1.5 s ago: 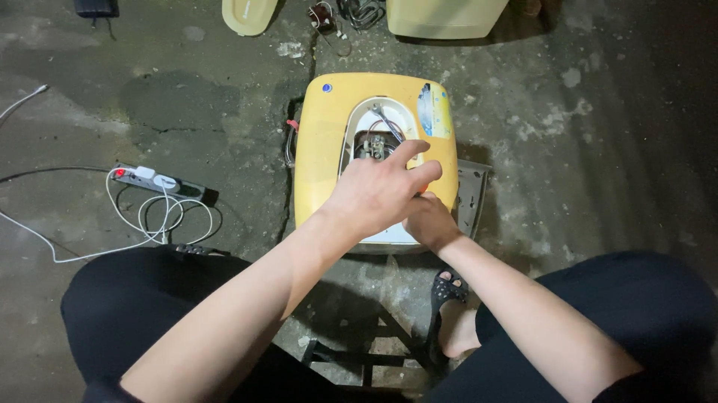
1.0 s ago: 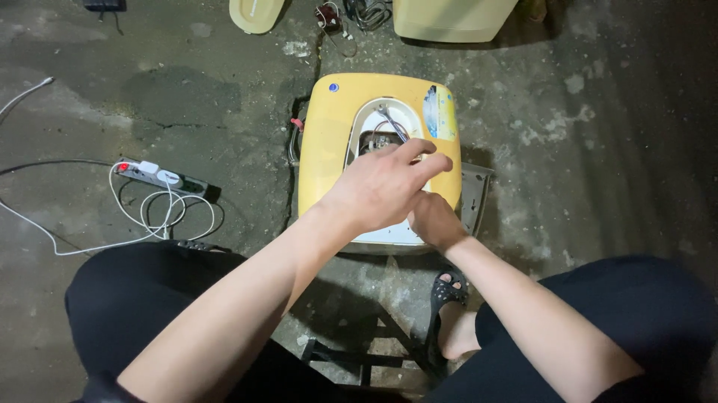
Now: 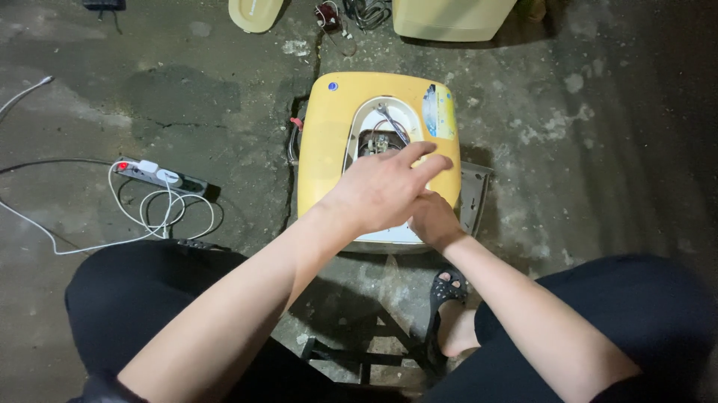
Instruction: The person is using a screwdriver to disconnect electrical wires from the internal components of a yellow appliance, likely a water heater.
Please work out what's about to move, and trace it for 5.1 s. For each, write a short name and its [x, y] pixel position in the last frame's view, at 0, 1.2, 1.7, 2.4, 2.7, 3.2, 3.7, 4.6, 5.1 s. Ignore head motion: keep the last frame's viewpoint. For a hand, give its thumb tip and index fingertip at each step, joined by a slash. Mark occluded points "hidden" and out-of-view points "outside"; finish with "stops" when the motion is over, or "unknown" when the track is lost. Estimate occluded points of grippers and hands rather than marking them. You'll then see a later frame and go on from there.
left hand: [422, 195]/[435, 169] [414, 184]/[441, 170] [433, 205]/[439, 173] [426, 206]/[430, 177] [415, 188]/[434, 168] [417, 193]/[409, 164] [420, 175]/[439, 163] [427, 184]/[433, 159] [421, 192]/[439, 162]
right hand: [412, 214]/[405, 208] [424, 195]/[425, 141] [410, 201]/[422, 143] [408, 209]/[415, 206] [408, 207]/[407, 201] [404, 208]/[411, 205] [410, 206]/[416, 190] [409, 207]/[409, 208] [418, 153]/[411, 148]

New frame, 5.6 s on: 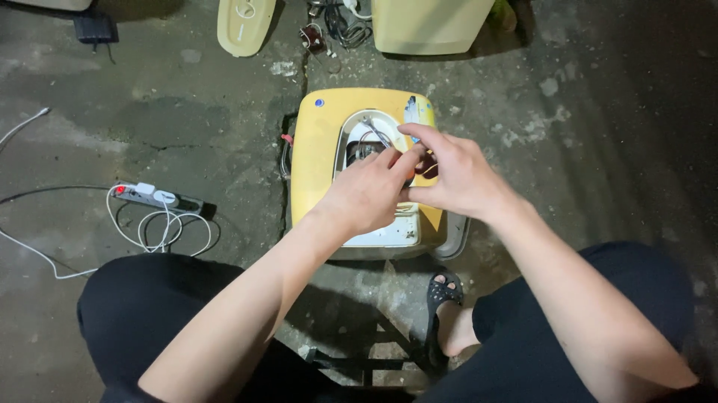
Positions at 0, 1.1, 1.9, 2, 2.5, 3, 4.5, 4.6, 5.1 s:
orange-handled screwdriver: [426, 163] [412, 177] [402, 184] [401, 183] [399, 182] [397, 180] [365, 155] stops
left hand: [399, 197]/[414, 157] [404, 190]/[412, 168] [404, 196]/[416, 171] [408, 194]/[413, 181] [396, 205]/[404, 180] [405, 195]/[389, 168] [386, 139]/[362, 134] [386, 138]/[361, 132] [378, 133]/[353, 127]
right hand: [403, 197]/[405, 127] [418, 191]/[411, 125] [399, 212]/[393, 213] [399, 212]/[400, 214] [392, 209]/[391, 205] [397, 208]/[399, 202] [395, 218]/[390, 203] stops

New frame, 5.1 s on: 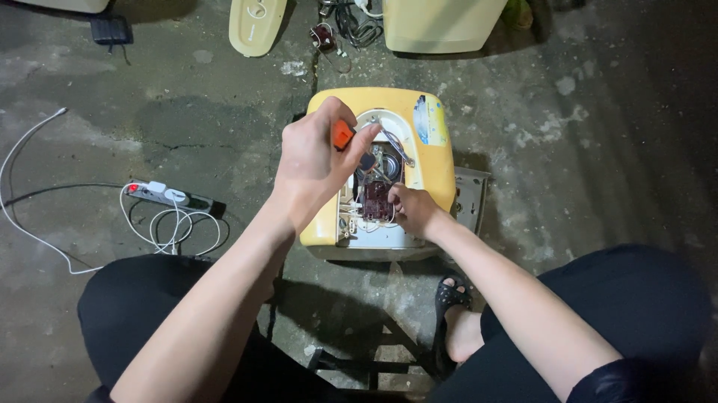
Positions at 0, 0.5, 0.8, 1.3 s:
left hand: [375, 128]/[349, 122] [374, 132]/[349, 125] [376, 130]/[346, 123] [363, 130]/[338, 135]
right hand: [399, 216]/[392, 202] [399, 211]/[392, 201] [396, 219]/[397, 193] [484, 192]/[496, 176]

